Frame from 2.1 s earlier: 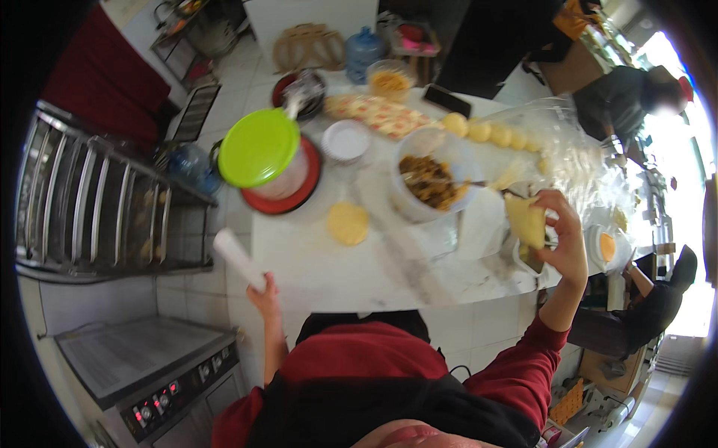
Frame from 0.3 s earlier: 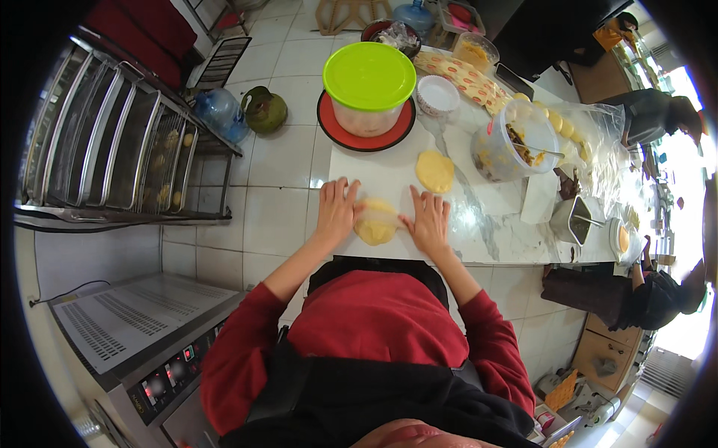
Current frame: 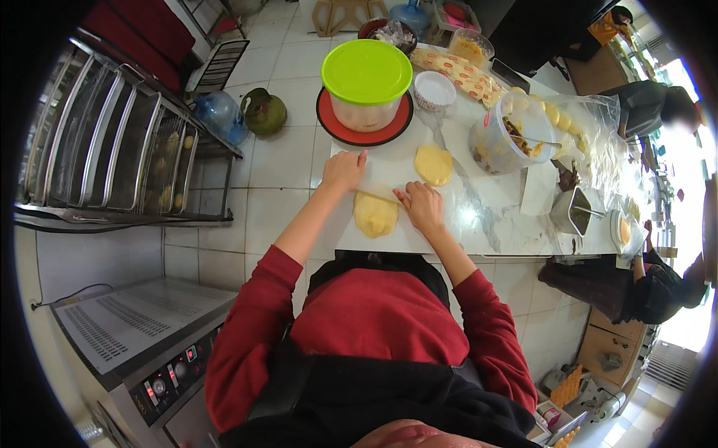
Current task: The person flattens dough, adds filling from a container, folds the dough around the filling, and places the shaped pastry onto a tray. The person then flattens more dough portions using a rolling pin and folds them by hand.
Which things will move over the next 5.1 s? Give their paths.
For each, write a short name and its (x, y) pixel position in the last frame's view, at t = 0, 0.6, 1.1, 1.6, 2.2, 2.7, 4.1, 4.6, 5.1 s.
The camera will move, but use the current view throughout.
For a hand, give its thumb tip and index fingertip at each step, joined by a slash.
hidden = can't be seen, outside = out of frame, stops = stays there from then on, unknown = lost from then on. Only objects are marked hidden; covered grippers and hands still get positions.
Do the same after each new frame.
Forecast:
white rolling pin: (379, 190) (355, 253) (262, 204) (254, 189) (299, 182) (359, 183) (301, 204) (250, 203) (218, 216)
yellow dough portion: (376, 213) (377, 213) (371, 213) (474, 187) (469, 208) (475, 208) stops
left hand: (365, 152)/(354, 167) (326, 229)/(330, 223) (268, 213)/(263, 214) (262, 194)/(258, 198) (313, 182)/(308, 188) (394, 185)/(391, 200) (330, 195)/(331, 201) (290, 197)/(289, 205) (248, 213)/(250, 220)
right hand: (396, 194)/(409, 197) (427, 204)/(433, 188) (374, 209)/(379, 195) (473, 203)/(487, 183) (447, 218)/(470, 194) (537, 207)/(543, 191) (518, 125)/(518, 123) (438, 207)/(437, 198) (372, 203)/(380, 175)

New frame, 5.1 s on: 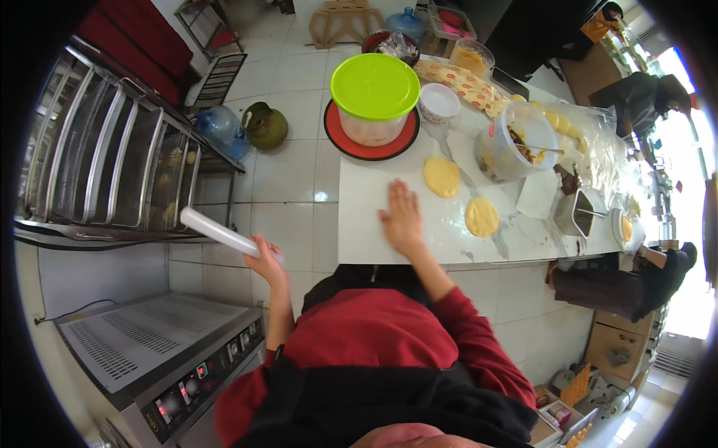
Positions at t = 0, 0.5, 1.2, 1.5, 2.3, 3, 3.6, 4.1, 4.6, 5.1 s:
white rolling pin: (227, 236) (250, 202) (414, 214) (478, 248) (425, 157) (407, 157) (415, 148) (392, 146) (309, 164) (338, 201)
yellow dough portion: hidden hidden hidden hidden hidden hidden (578, 152) (595, 168) (571, 227) (368, 232)
clear plastic sheet: (586, 143) (586, 143) (586, 143) (586, 143) (594, 154) (598, 157) (591, 148) stops
left hand: (257, 233)/(259, 239) (282, 214)/(280, 221) (391, 239)/(383, 239) (453, 261)/(452, 253) (446, 182)/(440, 192) (433, 185)/(428, 197) (439, 176)/(433, 189) (418, 175)/(413, 186) (344, 191)/(339, 200) (321, 229)/(311, 215)
right hand: (379, 217)/(386, 189) (357, 230)/(363, 204) (397, 218)/(385, 211) (582, 210)/(565, 219) (567, 155)/(576, 147) (588, 159)/(592, 164) (561, 151)/(576, 147) (595, 172)/(600, 168) (577, 234)/(569, 207) (375, 257)/(365, 217)

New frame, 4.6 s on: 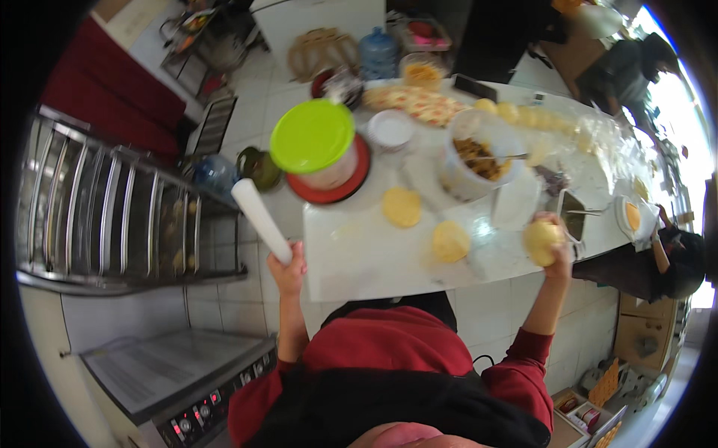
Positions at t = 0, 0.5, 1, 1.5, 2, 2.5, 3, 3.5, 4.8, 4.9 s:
white rolling pin: (264, 222) (300, 248) (345, 262) (344, 234) (342, 237) (341, 263) (292, 259) (224, 274) (231, 266) (229, 269)
yellow dough portion: (543, 241) (330, 274) (344, 260) (344, 247) (340, 251) (339, 254) (335, 257) (340, 257) (340, 238) (337, 240)
left hand: (298, 241)/(296, 249) (289, 275)/(280, 263) (330, 248)/(320, 225) (317, 216)/(315, 224) (348, 279)/(353, 266) (329, 261)/(324, 245) (291, 281)/(282, 277) (243, 291)/(241, 293) (250, 285)/(249, 286) (250, 289)/(249, 289)
right hand: (550, 249)/(541, 217) (342, 296)/(322, 262) (364, 251)/(373, 227) (360, 218)/(374, 226) (357, 231)/(375, 239) (370, 277)/(359, 266) (353, 253)/(348, 236) (341, 252)/(340, 245) (328, 282)/(329, 246) (333, 285)/(334, 247)

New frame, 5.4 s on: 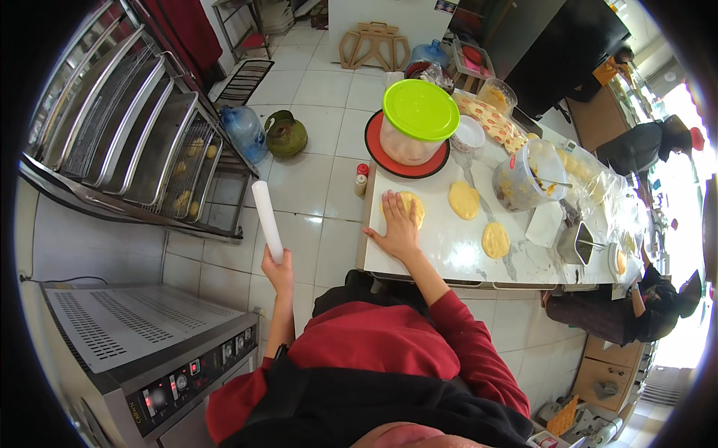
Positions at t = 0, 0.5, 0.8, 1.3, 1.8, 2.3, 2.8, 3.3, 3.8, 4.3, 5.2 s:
white rolling pin: (268, 222) (272, 220) (275, 222) (270, 208) (321, 200) hidden hidden hidden hidden (256, 222) (426, 230)
yellow dough portion: hidden hidden hidden hidden (592, 184) (592, 184) (597, 188) (589, 189) (619, 224) (452, 260) (443, 256)
left hand: (285, 250)/(282, 250) (286, 249)/(283, 252) (288, 248)/(285, 251) (291, 234)/(286, 234) (346, 202)/(349, 214) (336, 225)/(322, 228) (367, 189)/(358, 195) (375, 180)/(371, 188) (352, 189)/(353, 200) (288, 225)/(289, 230) (406, 245)/(397, 230)
right hand: (370, 224)/(389, 193) (388, 236)/(406, 207) (367, 227)/(387, 198) (368, 253)/(382, 216) (623, 219)/(612, 211) (571, 184)/(589, 188) (588, 194)/(596, 196) (579, 195)/(588, 196) (619, 232)/(621, 220) (449, 274)/(445, 250) (439, 268)/(457, 239)

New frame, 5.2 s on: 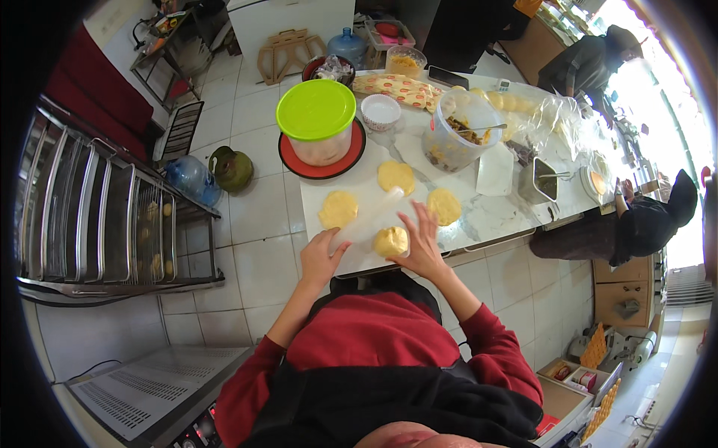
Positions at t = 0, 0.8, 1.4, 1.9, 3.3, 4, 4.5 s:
white rolling pin: (366, 222) (388, 220) (390, 255) (310, 217) (307, 214) (454, 201) (471, 192)
yellow dough portion: (390, 242) (387, 235) (390, 233) (385, 237) (386, 228) stops
left hand: (350, 242)/(338, 230) (379, 200)/(370, 206) (373, 259)/(376, 241) (302, 249)/(293, 236) (311, 239)/(298, 228) (413, 250)/(407, 220) (425, 232)/(425, 194)
right hand: (392, 254)/(398, 221) (400, 213)/(408, 211) (414, 266)/(408, 247) (380, 248)/(385, 218) (403, 248)/(394, 225) (457, 214)/(458, 199) (459, 200)/(459, 176)

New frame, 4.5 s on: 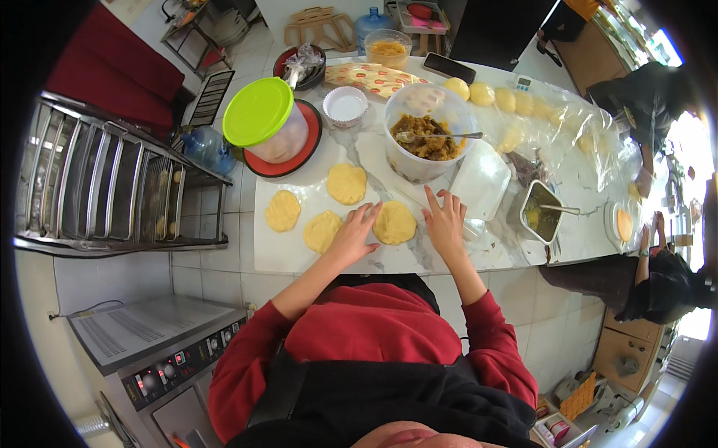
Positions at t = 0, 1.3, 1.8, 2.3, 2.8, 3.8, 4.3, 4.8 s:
left hand: (376, 244)/(380, 204) (397, 219)/(398, 199) (398, 219)/(398, 201) (397, 219)/(398, 201) (394, 232)/(400, 202) (386, 225)/(399, 203) (390, 229)/(401, 211) (395, 228)/(401, 219)
right hand: (426, 215)/(427, 188) (407, 245)/(407, 239) (409, 234)/(414, 233) (415, 233)/(419, 230) (450, 240)/(454, 234) (406, 239)/(416, 215) (407, 236)/(422, 215) (405, 235)/(405, 223)

